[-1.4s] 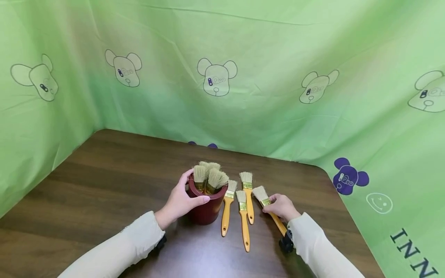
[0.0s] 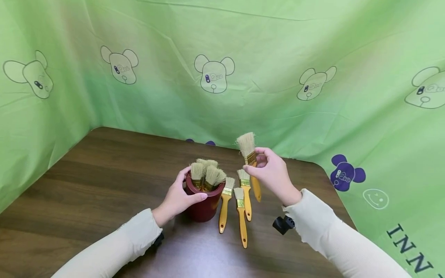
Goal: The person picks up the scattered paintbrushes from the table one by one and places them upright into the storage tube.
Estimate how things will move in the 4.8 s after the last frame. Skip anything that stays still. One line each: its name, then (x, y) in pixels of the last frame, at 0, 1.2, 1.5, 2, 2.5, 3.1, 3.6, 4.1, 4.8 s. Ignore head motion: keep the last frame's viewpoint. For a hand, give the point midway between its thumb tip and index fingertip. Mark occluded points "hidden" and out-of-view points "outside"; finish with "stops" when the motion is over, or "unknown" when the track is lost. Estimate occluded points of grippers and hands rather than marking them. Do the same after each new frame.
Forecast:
paintbrush with yellow handle: (252, 165) (221, 154) (220, 164) (199, 185) stops
paintbrush with yellow handle: (247, 193) (247, 193) (247, 193) (247, 193) (247, 193) (247, 193) (250, 196) (256, 199) (265, 204)
right hand: (261, 157) (234, 148) (231, 158) (233, 169) (252, 175) (261, 195) (265, 199) unknown

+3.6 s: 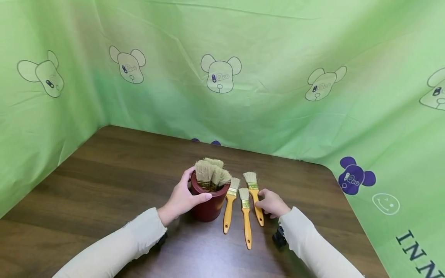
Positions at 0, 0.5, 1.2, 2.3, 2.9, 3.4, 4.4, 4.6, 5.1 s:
paintbrush with yellow handle: (255, 197) (262, 201) (270, 206) (271, 181) (275, 167) (266, 162) (242, 171) (236, 174) (230, 178)

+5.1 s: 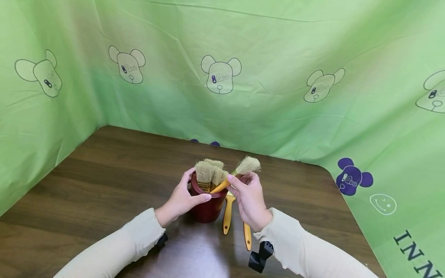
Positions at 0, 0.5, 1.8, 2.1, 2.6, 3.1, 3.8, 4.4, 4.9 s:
paintbrush with yellow handle: (230, 179) (230, 180) (217, 184) stops
paintbrush with yellow handle: (247, 226) (247, 226) (247, 226) (247, 226) (247, 215) (251, 216) (256, 205) (262, 167) (251, 161)
right hand: (247, 173) (246, 174) (272, 180) (263, 196) (256, 207) (259, 210) (265, 196) (273, 160) (266, 155)

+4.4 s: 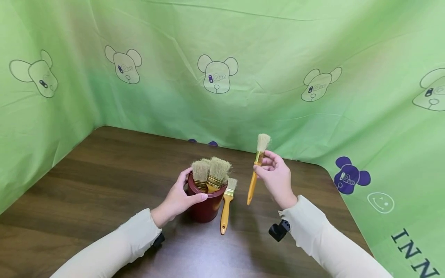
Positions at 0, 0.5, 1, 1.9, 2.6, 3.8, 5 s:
paintbrush with yellow handle: (257, 167) (247, 161) (239, 160) (226, 167) (210, 188) stops
paintbrush with yellow handle: (227, 205) (227, 205) (227, 205) (227, 205) (227, 205) (252, 208) (257, 155)
right hand: (270, 160) (262, 154) (257, 153) (242, 162) (249, 163) (259, 206) (272, 150)

